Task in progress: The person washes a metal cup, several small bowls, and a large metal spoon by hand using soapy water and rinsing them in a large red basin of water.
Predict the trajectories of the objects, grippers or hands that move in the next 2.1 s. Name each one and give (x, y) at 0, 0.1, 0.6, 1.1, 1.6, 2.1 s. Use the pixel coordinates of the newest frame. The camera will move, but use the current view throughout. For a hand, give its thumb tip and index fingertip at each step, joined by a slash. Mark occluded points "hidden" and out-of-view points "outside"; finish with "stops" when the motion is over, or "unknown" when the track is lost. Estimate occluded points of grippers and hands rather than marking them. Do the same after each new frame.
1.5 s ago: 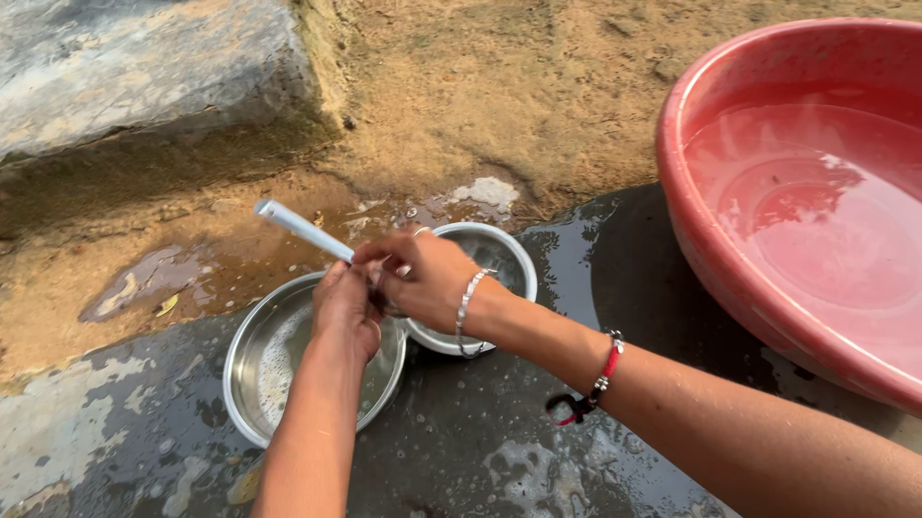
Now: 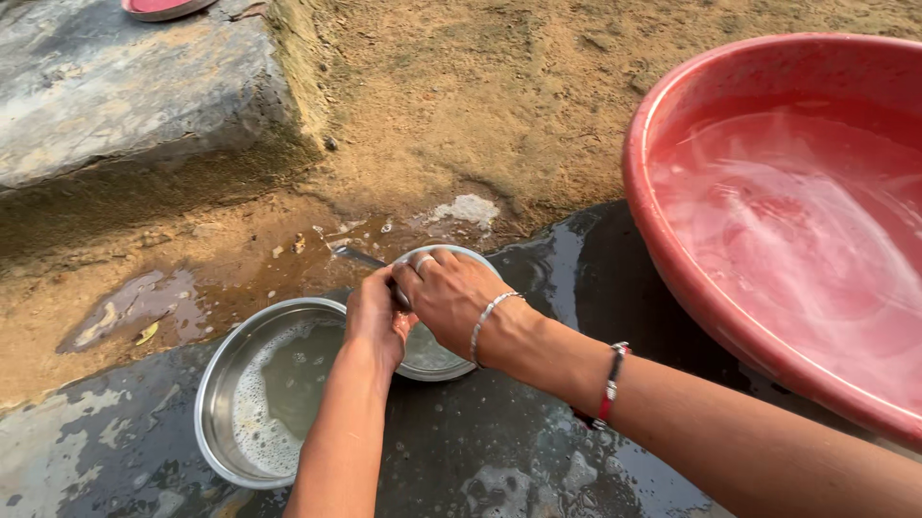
large metal spoon (ladle): (375, 265) (366, 282) (364, 297) (363, 313) (379, 219) (335, 208)
left hand: (391, 269)/(404, 271) (366, 272)/(389, 268) (383, 262)/(400, 259) (265, 273)/(283, 272) (400, 235)/(425, 244) (364, 234)/(389, 237)
right hand: (429, 306)/(407, 270) (435, 317)/(409, 282) (439, 316)/(414, 281) (421, 307)/(418, 304) (424, 291)/(434, 284) (405, 302)/(405, 333)

